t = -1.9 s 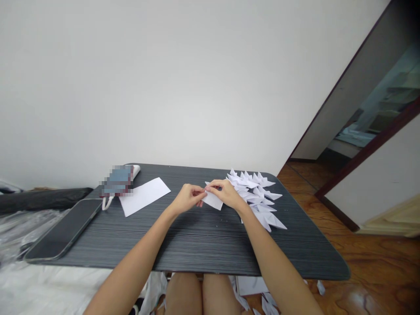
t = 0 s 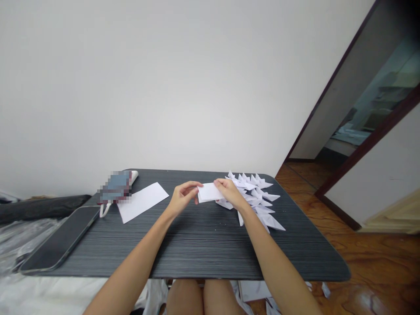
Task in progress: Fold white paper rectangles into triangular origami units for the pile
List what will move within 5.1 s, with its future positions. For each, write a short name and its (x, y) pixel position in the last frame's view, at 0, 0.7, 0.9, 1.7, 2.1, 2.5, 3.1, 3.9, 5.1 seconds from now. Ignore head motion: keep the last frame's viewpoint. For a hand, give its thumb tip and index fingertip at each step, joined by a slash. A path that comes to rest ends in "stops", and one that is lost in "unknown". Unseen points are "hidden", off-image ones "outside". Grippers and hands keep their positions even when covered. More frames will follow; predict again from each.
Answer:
left hand: (199, 189)/(203, 186) (199, 190)/(201, 187) (199, 190)/(201, 187) (200, 192)/(206, 191) (199, 194)/(200, 198) (202, 193)/(196, 204) (200, 189)/(203, 191) (202, 193)/(205, 194) (196, 186)/(198, 185)
right hand: (212, 181)/(212, 188) (209, 186)/(211, 189) (210, 186)/(213, 187) (210, 190)/(211, 179) (208, 189)/(207, 195) (206, 194)/(205, 199) (210, 194)/(202, 192) (207, 195)/(203, 194) (202, 193)/(201, 190)

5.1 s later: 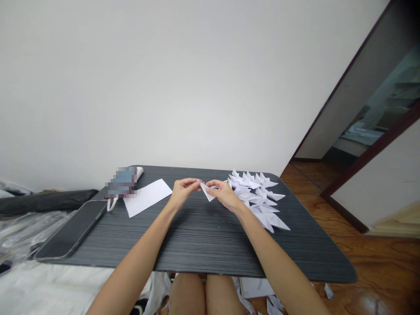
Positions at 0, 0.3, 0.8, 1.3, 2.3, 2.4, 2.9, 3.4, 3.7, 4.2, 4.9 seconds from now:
white origami paper: (207, 192) (207, 192) (207, 195) (199, 212) (199, 208) stops
left hand: (200, 183)/(202, 182) (200, 183)/(202, 183) (202, 185)/(200, 185) (200, 202)/(199, 204) (197, 213)/(198, 213) (195, 210)/(196, 213) (191, 205)/(192, 203) (192, 209)/(193, 213) (193, 209)/(195, 200) (195, 214)/(198, 216) (193, 211)/(194, 210)
right hand: (206, 190)/(206, 187) (206, 190)/(205, 187) (205, 191)/(208, 190) (203, 205)/(201, 206) (204, 211)/(200, 212) (205, 209)/(202, 212) (209, 207)/(203, 202) (208, 214)/(207, 217) (203, 207)/(204, 199) (210, 213)/(207, 215) (211, 211)/(207, 206)

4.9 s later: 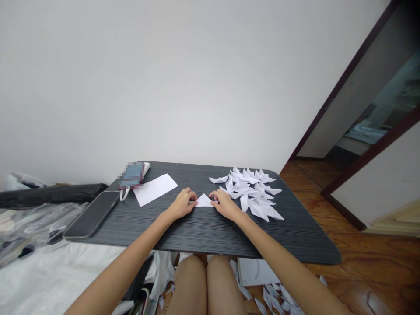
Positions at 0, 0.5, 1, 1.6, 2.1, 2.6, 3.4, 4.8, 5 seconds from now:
white origami paper: (204, 201) (204, 203) (202, 197) (207, 170) (210, 172) (210, 183) (211, 175) (207, 184) (208, 185)
left hand: (196, 202)/(197, 201) (195, 208)/(197, 212) (194, 201)/(195, 196) (198, 170)/(198, 167) (198, 173)/(199, 174) (201, 179)/(202, 175) (201, 178)/(203, 176) (198, 180)/(201, 181) (199, 181)/(200, 184)
right hand: (212, 202)/(209, 198) (217, 209)/(213, 211) (207, 202)/(207, 198) (215, 174)/(215, 176) (222, 172)/(222, 162) (219, 181)/(214, 178) (220, 176)/(217, 177) (216, 180)/(214, 185) (216, 181)/(216, 187)

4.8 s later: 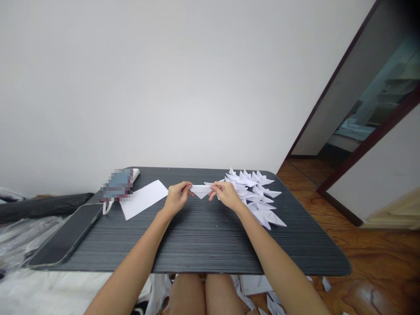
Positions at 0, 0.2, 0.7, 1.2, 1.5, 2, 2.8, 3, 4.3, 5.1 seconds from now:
left hand: (191, 186)/(194, 188) (193, 188)/(194, 191) (202, 194)/(206, 196) (204, 194)/(210, 184) (202, 195)/(208, 181) (202, 191)/(204, 184) (196, 184)/(198, 180) (196, 185)/(198, 183) (199, 187)/(201, 189) (199, 189)/(202, 186)
right hand: (211, 186)/(209, 192) (211, 186)/(211, 193) (208, 187)/(202, 182) (203, 190)/(209, 172) (205, 191)/(199, 179) (205, 189)/(204, 193) (207, 186)/(201, 181) (210, 186)/(203, 183) (205, 188)/(204, 194) (208, 192)/(204, 184)

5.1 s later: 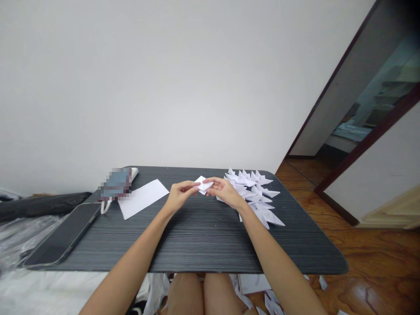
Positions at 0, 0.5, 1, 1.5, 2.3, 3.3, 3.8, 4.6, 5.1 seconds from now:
white origami paper: (203, 186) (202, 185) (202, 184) (202, 186) (201, 194) (200, 193) (204, 189) stops
left hand: (198, 189)/(201, 185) (196, 185)/(197, 181) (196, 185)/(196, 184) (197, 185)/(197, 185) (201, 189)/(202, 187) (200, 189)/(202, 191) (199, 192)/(204, 185) (202, 195)/(198, 204) (200, 191)/(202, 192)
right hand: (207, 191)/(203, 184) (208, 185)/(210, 184) (209, 185)/(211, 184) (206, 184)/(209, 184) (204, 189)/(202, 187) (202, 190)/(201, 192) (208, 186)/(204, 184) (204, 194)/(206, 200) (204, 189)/(203, 194)

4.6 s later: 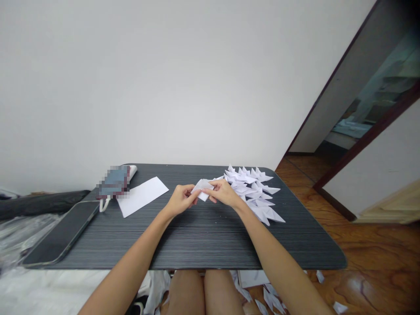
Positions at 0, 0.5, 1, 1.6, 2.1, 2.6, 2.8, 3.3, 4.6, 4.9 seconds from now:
left hand: (202, 192)/(198, 201) (200, 189)/(201, 189) (195, 190)/(193, 190) (196, 190)/(201, 189) (199, 191)/(200, 195) (200, 190)/(204, 188) (202, 192)/(204, 185) (200, 192)/(205, 184) (207, 193)/(205, 201) (206, 192)/(206, 199)
right hand: (204, 191)/(206, 197) (204, 186)/(203, 191) (211, 189)/(204, 190) (206, 186)/(205, 188) (201, 187)/(200, 191) (205, 186)/(205, 183) (202, 187)/(202, 176) (201, 188)/(197, 178) (201, 186)/(200, 189) (204, 181)/(205, 190)

